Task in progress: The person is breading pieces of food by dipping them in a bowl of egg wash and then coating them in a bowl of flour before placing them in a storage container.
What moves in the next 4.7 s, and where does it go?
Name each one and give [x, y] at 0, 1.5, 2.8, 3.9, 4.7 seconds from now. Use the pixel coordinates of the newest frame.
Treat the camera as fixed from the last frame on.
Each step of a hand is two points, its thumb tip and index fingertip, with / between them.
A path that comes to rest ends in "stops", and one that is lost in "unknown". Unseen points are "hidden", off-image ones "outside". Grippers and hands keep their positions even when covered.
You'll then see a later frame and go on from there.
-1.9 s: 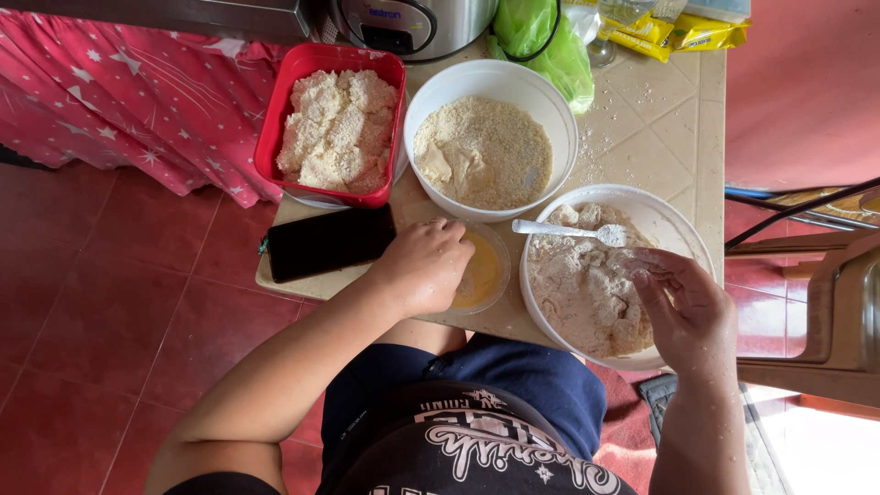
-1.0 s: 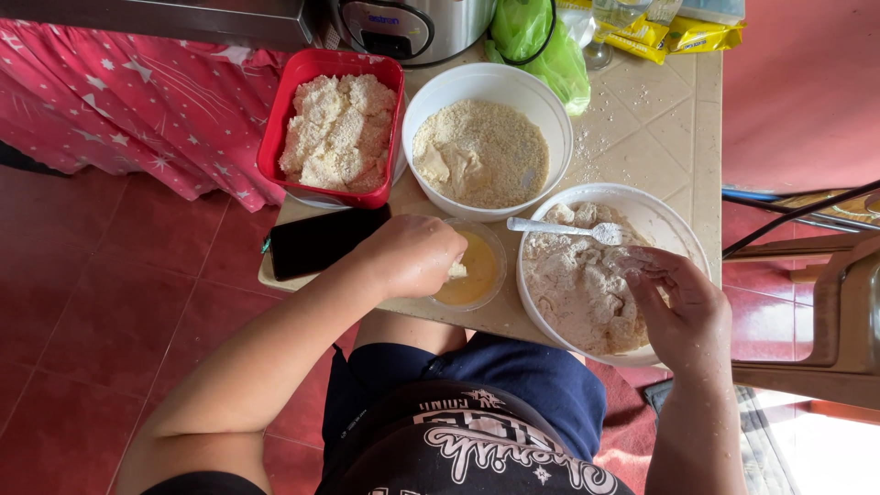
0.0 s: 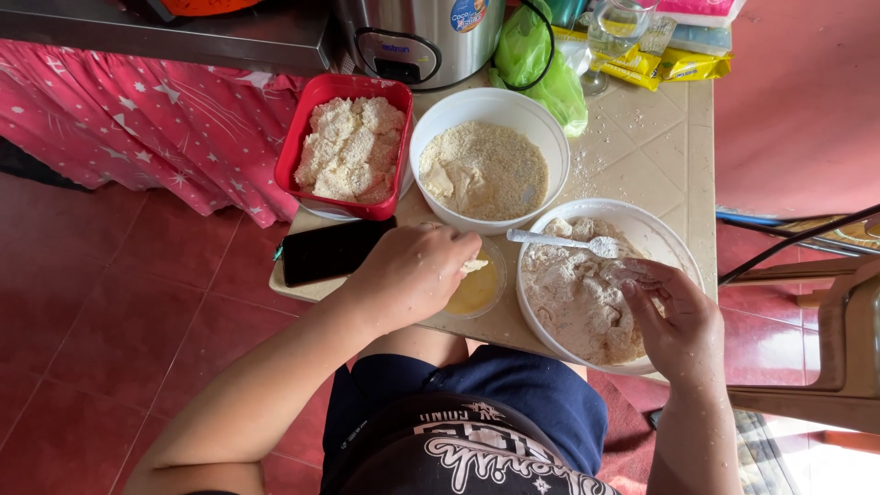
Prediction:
pale breaded food piece: [472, 265] [462, 143] [443, 132] stops
pale breaded food piece: [467, 183] [467, 183] [492, 177] [471, 181] hidden
left hand: [455, 262]/[453, 266] [440, 120]/[455, 126] [390, 249]/[388, 229] [395, 250]/[394, 233] [395, 249]/[396, 233]
right hand: [628, 287]/[632, 269] [630, 291]/[633, 269] [505, 188]/[507, 184] [463, 197]/[477, 178] [474, 231]/[496, 198]

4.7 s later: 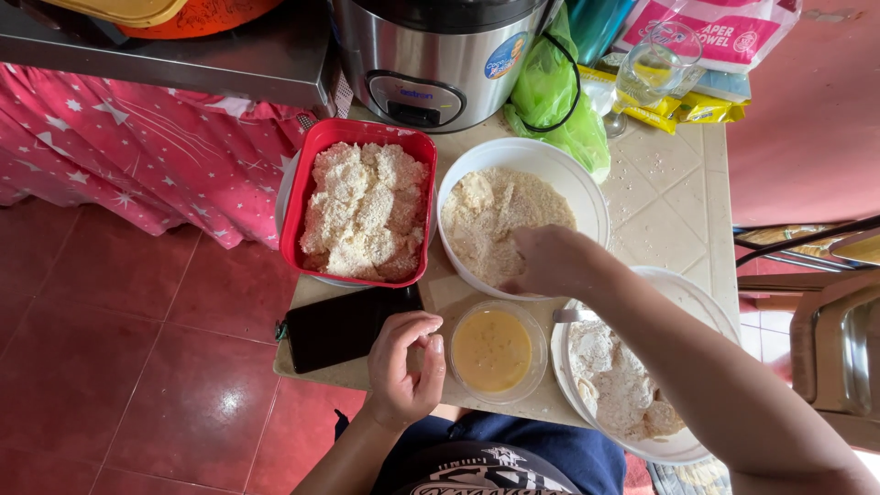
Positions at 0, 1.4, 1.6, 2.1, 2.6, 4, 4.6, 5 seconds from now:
right hand: [500, 293]/[519, 252] [521, 213]/[516, 191] [493, 277]/[488, 238] [497, 239]/[500, 184] [535, 195]/[518, 186] [539, 210]/[532, 196] [522, 218]/[512, 195] [509, 233]/[507, 209]

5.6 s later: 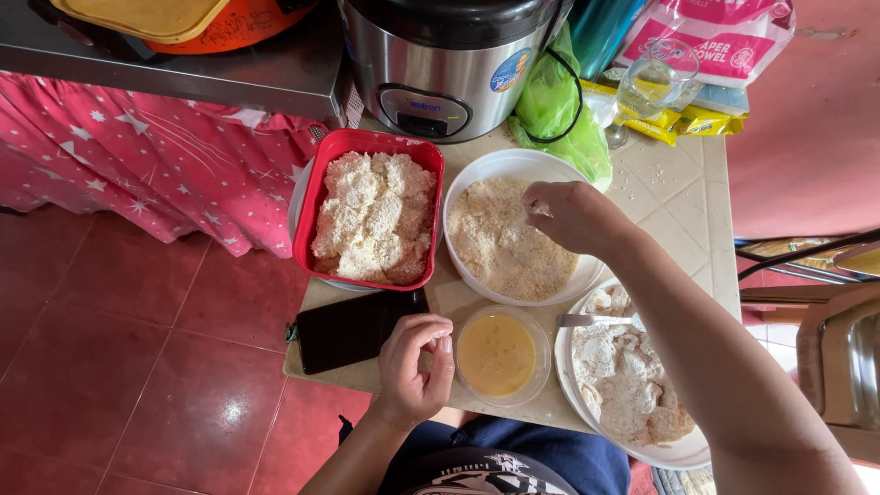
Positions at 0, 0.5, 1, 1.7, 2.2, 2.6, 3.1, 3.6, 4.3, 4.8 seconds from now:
pale breaded food piece: [532, 214] [531, 217] [532, 207] [533, 219] [430, 201] [392, 234] [398, 253] stops
left hand: [444, 341]/[449, 327] [443, 343]/[449, 326] [444, 344]/[450, 327] [440, 347]/[443, 331] [435, 348]/[438, 339] [433, 348]/[434, 337] [434, 346]/[439, 337] [444, 345]/[449, 329] stops
right hand: [532, 220]/[530, 206] [537, 220]/[534, 206] [538, 203]/[538, 196] [539, 206]/[540, 199] [445, 187]/[446, 177] [398, 227]/[384, 218] [463, 218]/[453, 204] [483, 281]/[486, 249] [476, 280]/[447, 228] [516, 239]/[494, 224]

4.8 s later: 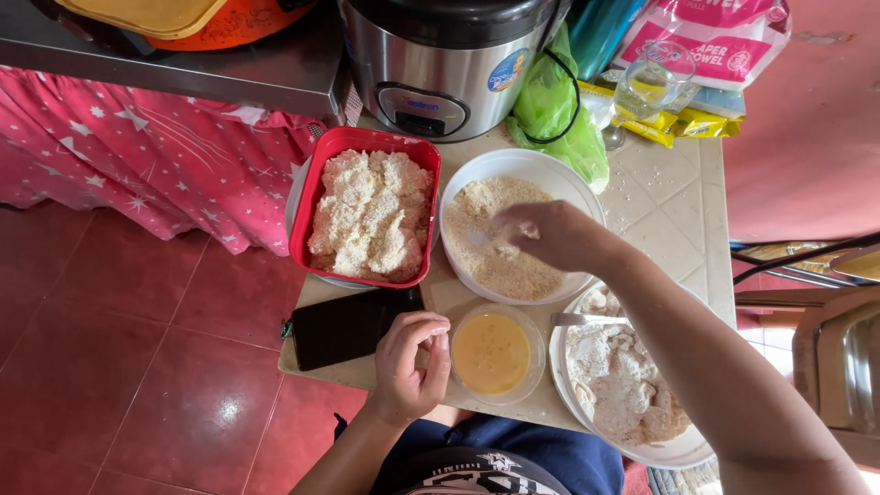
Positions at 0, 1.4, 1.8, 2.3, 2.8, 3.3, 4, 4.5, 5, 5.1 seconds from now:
pale breaded food piece: [514, 231] [510, 227] [521, 235] [517, 223] [513, 211] [531, 216] [336, 146] [348, 161] stops
left hand: [440, 339]/[446, 324] [439, 337]/[446, 323] [439, 338]/[447, 323] [440, 337]/[445, 322] [440, 338]/[445, 323] [439, 340]/[443, 327] [424, 341]/[428, 334] [425, 343]/[429, 333] [440, 335]/[445, 322] [441, 337]/[446, 324]
right hand: [512, 238]/[490, 223] [524, 232]/[521, 224] [524, 234]/[534, 228] [507, 252]/[494, 212] [521, 218]/[516, 206] [526, 227]/[527, 213] [351, 144]/[346, 139] [452, 166]/[440, 171] [477, 276]/[453, 231] [473, 265]/[457, 242]

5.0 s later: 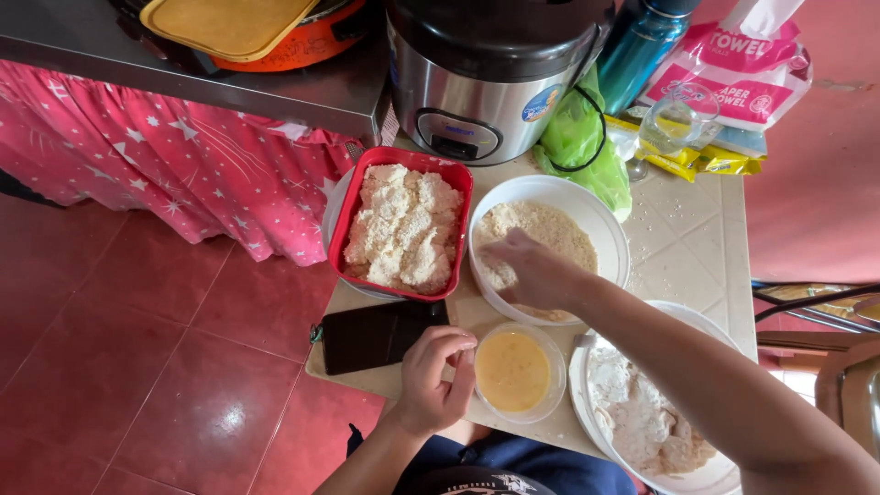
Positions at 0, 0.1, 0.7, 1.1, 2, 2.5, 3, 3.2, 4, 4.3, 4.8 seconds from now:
pale breaded food piece: hidden hidden [508, 206] [511, 210] [519, 220] hidden hidden hidden [517, 253] [524, 230] [554, 237]
right hand: [500, 299]/[478, 254] [496, 288]/[482, 264] [506, 204]/[500, 197] [528, 215]/[529, 199] [514, 230]/[509, 212] [514, 312]/[488, 286] [521, 244]/[509, 226] [515, 281]/[498, 240] [518, 264]/[511, 233] [533, 228]/[538, 237] [544, 237]/[546, 236]

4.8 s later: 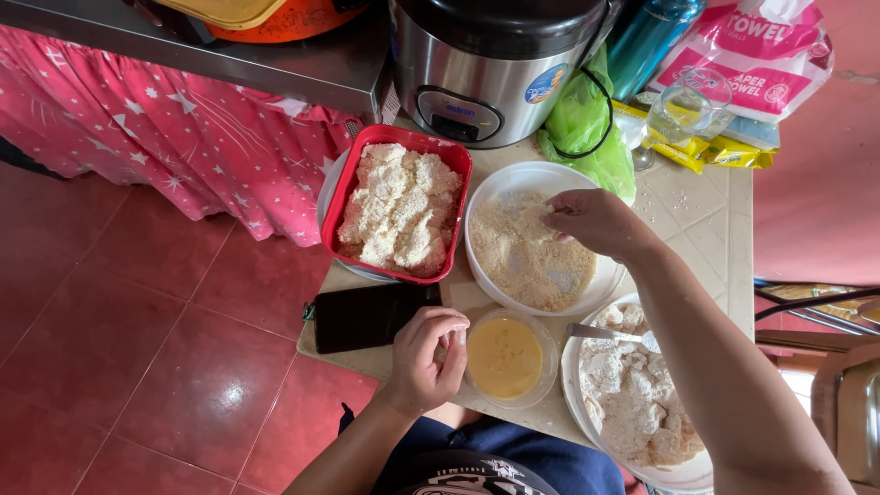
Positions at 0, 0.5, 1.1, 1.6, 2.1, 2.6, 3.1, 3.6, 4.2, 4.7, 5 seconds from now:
pale breaded food piece: [555, 220] [553, 224] [349, 227] stops
left hand: [458, 334]/[465, 321] [451, 336]/[458, 326] [443, 340]/[450, 334] [446, 339]/[454, 332] [460, 332]/[466, 331] [466, 334]/[472, 329] [468, 331]/[474, 327] [642, 403]/[656, 389] [510, 410]/[523, 396] [502, 408]/[511, 398] [469, 381]/[478, 369]
right hand: [545, 219]/[547, 219] [553, 221]/[555, 215] [348, 223]/[357, 219] [413, 189]/[410, 183] [491, 225]/[493, 194] [553, 256]/[552, 219] [595, 241]/[592, 206] [692, 390]/[706, 359] [626, 375]/[619, 357] [644, 385]/[647, 352] [647, 388]/[645, 364]

